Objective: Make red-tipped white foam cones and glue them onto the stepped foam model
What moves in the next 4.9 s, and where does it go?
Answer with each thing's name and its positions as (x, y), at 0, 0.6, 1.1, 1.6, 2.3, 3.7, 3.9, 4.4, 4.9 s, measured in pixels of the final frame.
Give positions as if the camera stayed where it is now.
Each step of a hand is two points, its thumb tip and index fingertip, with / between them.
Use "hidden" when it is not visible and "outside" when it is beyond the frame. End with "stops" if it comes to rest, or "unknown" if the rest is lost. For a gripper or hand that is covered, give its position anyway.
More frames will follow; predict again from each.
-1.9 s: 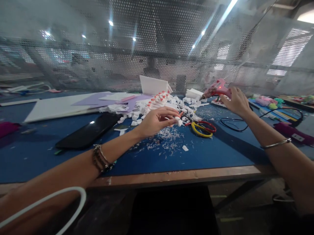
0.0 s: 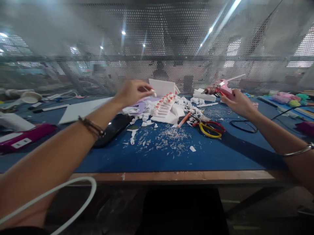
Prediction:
pink hot glue gun: (221, 89) (205, 92) (201, 94) (201, 95) (201, 96) (232, 109) stops
small white foam cone: (154, 93) (172, 114) (172, 115) (172, 116) (171, 115) (177, 121) (177, 118) (183, 125) (184, 125)
left hand: (154, 96)/(154, 93) (170, 118)/(171, 113) (171, 119)/(172, 115) (172, 120)/(173, 115) (171, 119)/(172, 114) (173, 125)/(175, 120) (176, 123)/(176, 117) (184, 129)/(184, 125) (183, 129)/(185, 127)
right hand: (221, 97)/(228, 98) (206, 110)/(212, 95) (205, 110)/(211, 97) (204, 111)/(210, 97) (204, 111)/(209, 98) (225, 106)/(236, 105) (210, 105)/(212, 104) (189, 127)/(186, 127) (188, 127)/(188, 128)

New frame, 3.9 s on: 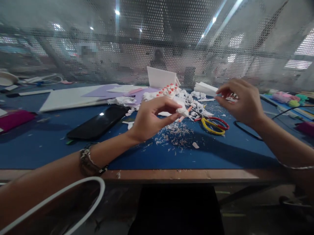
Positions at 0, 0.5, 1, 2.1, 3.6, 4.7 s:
small white foam cone: (183, 112) (188, 119) (190, 119) (189, 120) (183, 112) (178, 108)
scissors with yellow and red handles: (210, 123) (210, 123) (210, 123) (210, 123) (209, 123) (207, 116)
left hand: (181, 117)/(182, 110) (189, 124)/(189, 119) (189, 124)/(191, 122) (187, 124)/(189, 112) (182, 114)/(181, 112) (172, 101)/(176, 104)
right hand: (218, 99)/(220, 98) (196, 122)/(192, 122) (194, 122)/(194, 123) (188, 125)/(189, 119) (212, 120)/(221, 124) (198, 125)/(207, 115)

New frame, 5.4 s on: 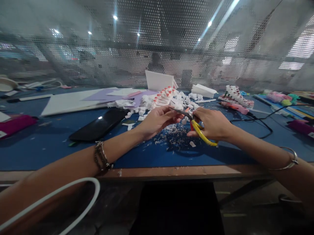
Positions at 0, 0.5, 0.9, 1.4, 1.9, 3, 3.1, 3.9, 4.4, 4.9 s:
small white foam cone: (179, 114) (178, 114) (177, 114) (176, 114) (186, 140) (185, 140) (185, 136) (187, 136) stops
scissors with yellow and red handles: (195, 123) (194, 124) (194, 123) (221, 105) (224, 126) stops
orange-red pen: (183, 114) (183, 114) (183, 114) (183, 114) (183, 114) (194, 106) (208, 110) (209, 121) (204, 115) (202, 115)
left hand: (179, 111)/(180, 113) (178, 111)/(176, 111) (178, 112)/(174, 113) (177, 118)/(177, 118) (181, 147)/(189, 139) (186, 142)/(188, 139) (186, 139)/(187, 135) (187, 139)/(184, 137) stops
right hand: (186, 133)/(196, 123) (185, 130)/(199, 127) (185, 126)/(199, 129) (215, 105)/(227, 110) (223, 108)/(225, 109) (193, 105)/(192, 105) (198, 104)/(204, 106) (189, 118)/(192, 122) (184, 125)/(191, 127) (184, 127)/(192, 127)

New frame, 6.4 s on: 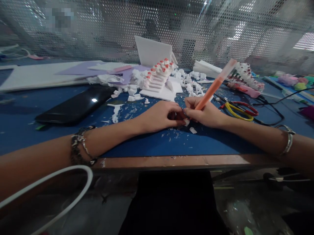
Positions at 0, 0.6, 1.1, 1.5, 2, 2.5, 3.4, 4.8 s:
orange-red pen: (213, 89) (216, 89) (216, 90) (218, 91) (218, 91) (219, 92) (218, 90) (225, 93)
right hand: (184, 112)/(193, 112) (185, 110)/(195, 111) (184, 111)/(196, 112) (184, 110)/(195, 112) (185, 109)/(195, 112) (183, 112)/(195, 114) (181, 114)/(193, 116) (183, 116)/(196, 119)

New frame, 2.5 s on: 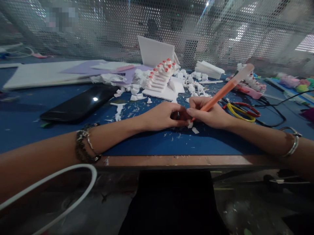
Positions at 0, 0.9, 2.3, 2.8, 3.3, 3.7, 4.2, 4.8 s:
orange-red pen: (223, 92) (221, 90) (229, 93) (228, 95) (232, 97) (226, 94) (225, 92) (228, 96)
right hand: (186, 111)/(197, 114) (184, 113)/(196, 116) (186, 116)/(199, 119) (186, 119)/(198, 121) (186, 119)/(197, 121) (187, 119)/(197, 121) (184, 119)/(196, 122) (184, 120)/(196, 121)

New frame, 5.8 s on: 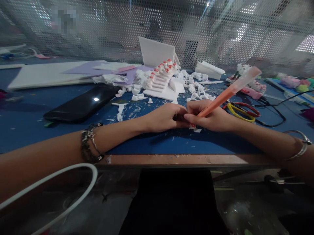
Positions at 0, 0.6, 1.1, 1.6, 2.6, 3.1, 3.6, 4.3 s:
right hand: (186, 118)/(195, 121) (186, 121)/(195, 122) (185, 124)/(198, 125) (185, 120)/(197, 121) (187, 115)/(199, 118) (189, 114)/(200, 118) (189, 118)/(200, 120) (193, 120)/(202, 123)

